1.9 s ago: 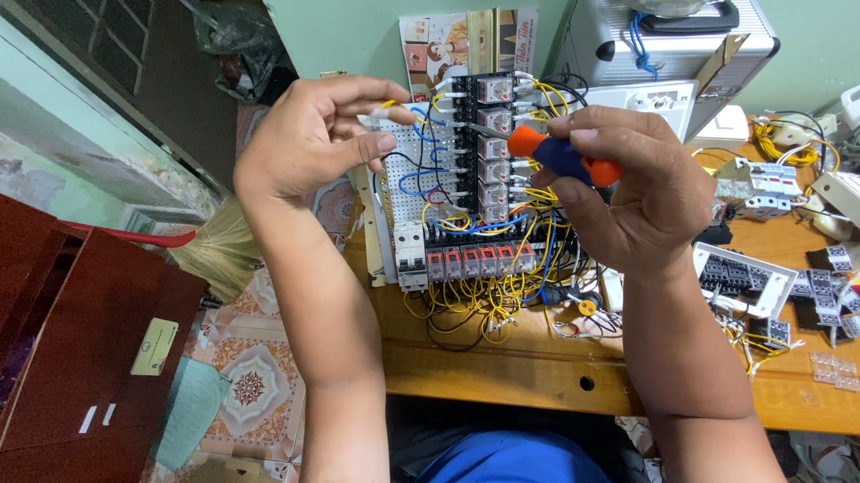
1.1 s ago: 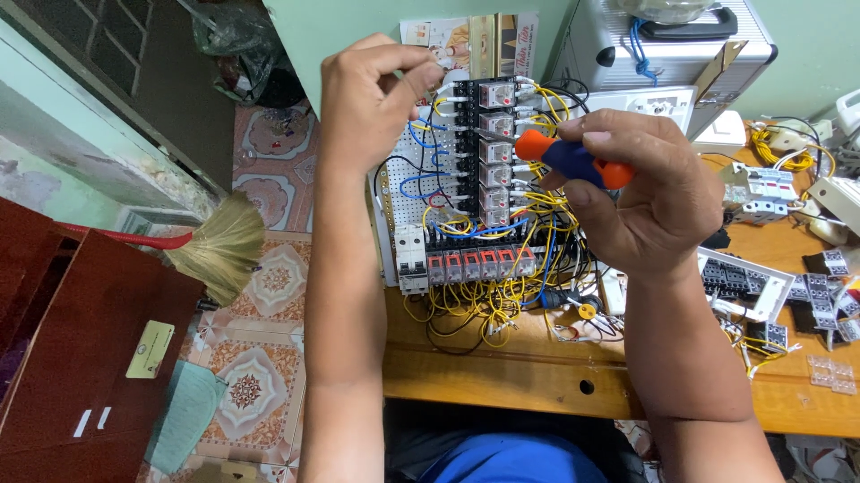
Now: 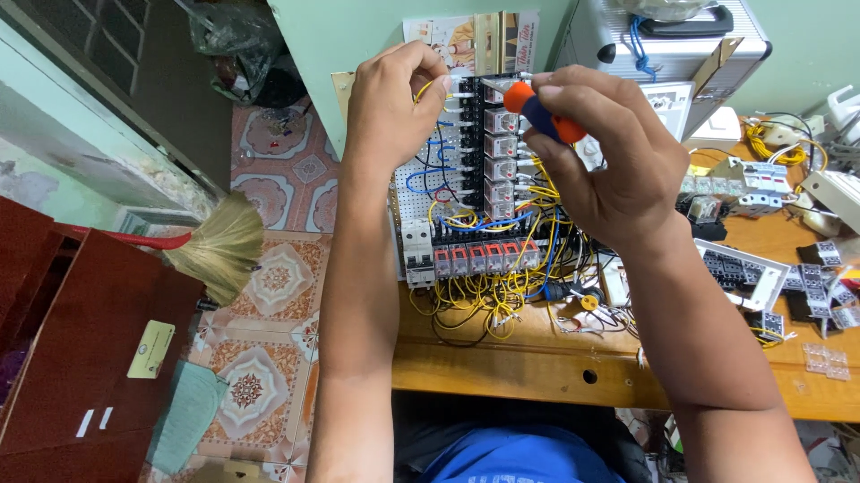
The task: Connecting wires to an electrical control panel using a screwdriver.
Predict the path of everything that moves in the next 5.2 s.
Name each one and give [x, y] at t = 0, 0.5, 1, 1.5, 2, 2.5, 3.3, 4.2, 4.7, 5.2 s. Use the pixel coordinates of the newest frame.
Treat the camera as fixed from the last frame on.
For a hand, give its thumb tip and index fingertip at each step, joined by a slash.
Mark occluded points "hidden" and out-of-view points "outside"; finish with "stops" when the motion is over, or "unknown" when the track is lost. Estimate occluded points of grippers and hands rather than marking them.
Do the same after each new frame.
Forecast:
orange and blue screwdriver: [528, 103] [506, 96] [510, 85] [507, 90] [512, 92] [511, 91] [511, 93] [508, 97] [514, 84] [525, 66]
left hand: [440, 82]/[440, 84] [444, 82]/[445, 84] [445, 83]/[444, 85] [447, 86]/[444, 85] [452, 84]/[449, 84] [449, 82]/[447, 86] [452, 83]/[450, 80] [458, 82]/[458, 83] stops
right hand: [539, 134]/[551, 97] [514, 120]/[521, 83] [500, 89]/[510, 73] [524, 92]/[497, 74] [521, 92]/[505, 78] [521, 94]/[504, 76] [520, 95]/[501, 76] [541, 114]/[494, 80] [545, 103]/[522, 69] [497, 69]/[524, 6]

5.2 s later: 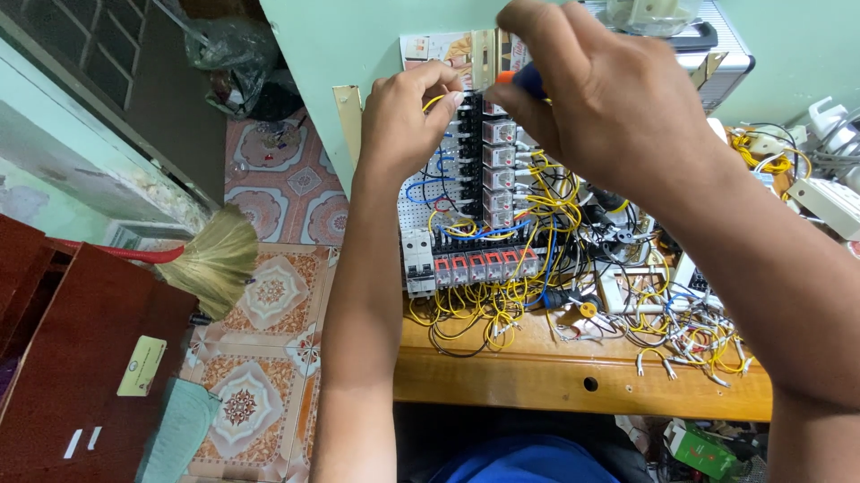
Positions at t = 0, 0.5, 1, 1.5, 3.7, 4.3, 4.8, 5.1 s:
orange and blue screwdriver: [520, 81] [509, 88] [511, 89] [515, 87] hidden [738, 106] [564, 148] [530, 135]
left hand: [455, 96]/[456, 99] [455, 94]/[456, 99] [455, 92]/[456, 101] [457, 78]/[461, 85] [645, 439]/[641, 420] [569, 369]/[567, 366] [410, 160]/[403, 127] [411, 165]/[406, 131]
right hand: [492, 84]/[518, 24] [509, 112]/[494, 40] [536, 101]/[492, 47] [484, 86]/[521, 60] [816, 28]/[827, 81] [812, 107]/[795, 94] [561, 156]/[586, 142] [522, 146]/[540, 140]

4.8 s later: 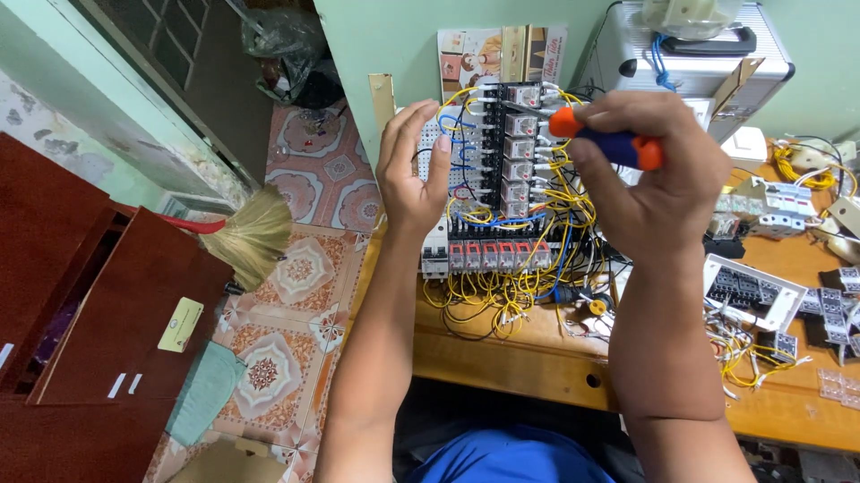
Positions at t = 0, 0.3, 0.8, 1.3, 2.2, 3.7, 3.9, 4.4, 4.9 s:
orange and blue screwdriver: [580, 129] [551, 117] [537, 122] [538, 135] [544, 133] [547, 135] [547, 134] [548, 129] [560, 114]
right hand: [577, 136]/[601, 124] [543, 127]/[560, 122] [527, 128]/[542, 119] [529, 134]/[543, 127] [533, 132]/[548, 126] [532, 137]/[549, 128] [531, 138]/[548, 130] [535, 135]/[553, 124] [549, 121]/[569, 116]

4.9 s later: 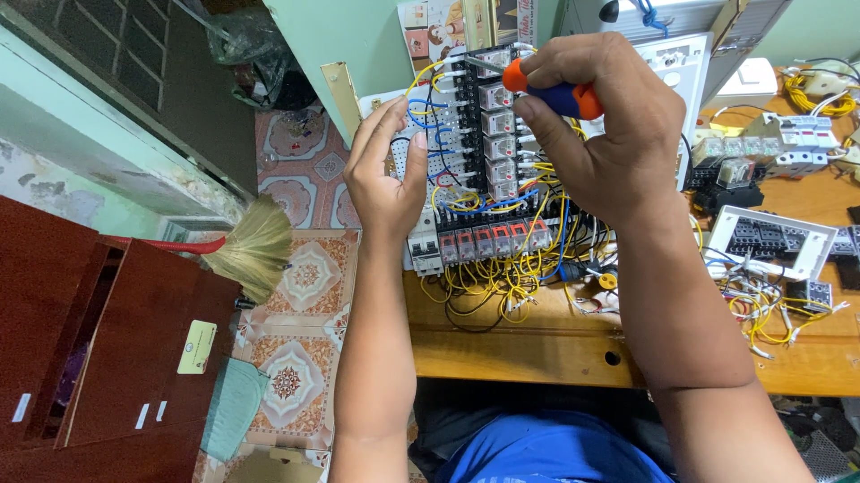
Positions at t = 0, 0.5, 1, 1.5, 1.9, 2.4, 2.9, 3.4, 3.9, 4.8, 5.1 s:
orange and blue screwdriver: [529, 83] [527, 85] [522, 89] [510, 101] [506, 109] [506, 119] stops
right hand: [518, 93]/[539, 83] [515, 93]/[536, 85] [508, 99]/[529, 91] [495, 118]/[511, 103] [492, 124]/[509, 109] [491, 129]/[507, 111] stops

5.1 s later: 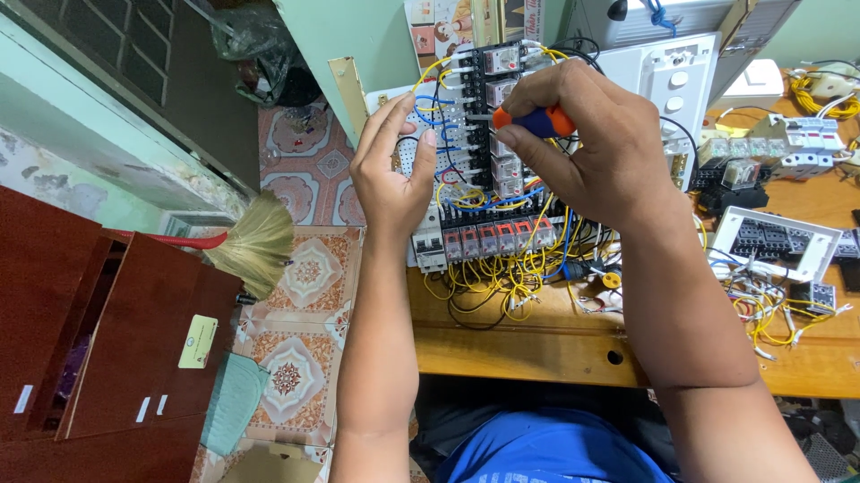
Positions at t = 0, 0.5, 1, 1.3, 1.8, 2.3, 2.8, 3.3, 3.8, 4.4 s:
orange and blue screwdriver: [515, 119] [517, 119] [520, 115] [533, 94] stops
right hand: [499, 129]/[517, 111] [506, 127]/[520, 107] [515, 116]/[528, 104] [529, 100]/[545, 89] stops

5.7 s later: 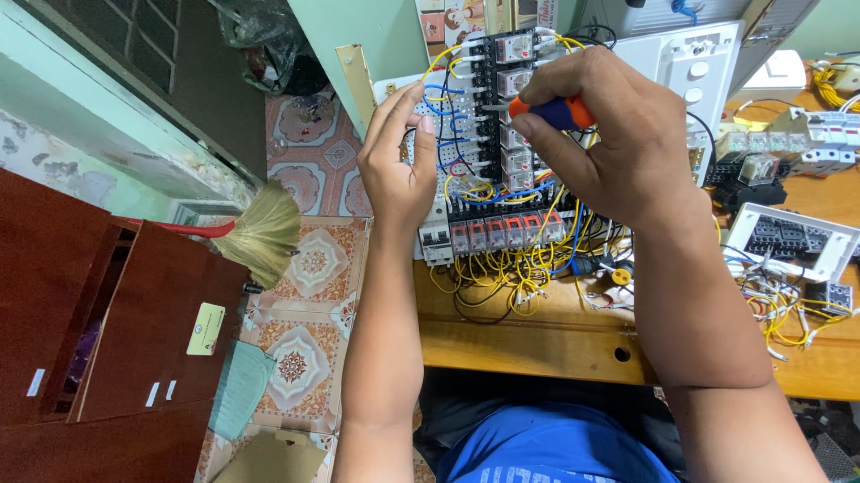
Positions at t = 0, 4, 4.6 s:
left hand: [422, 120]/[422, 88] [643, 281]/[671, 273] [662, 264]/[688, 249]

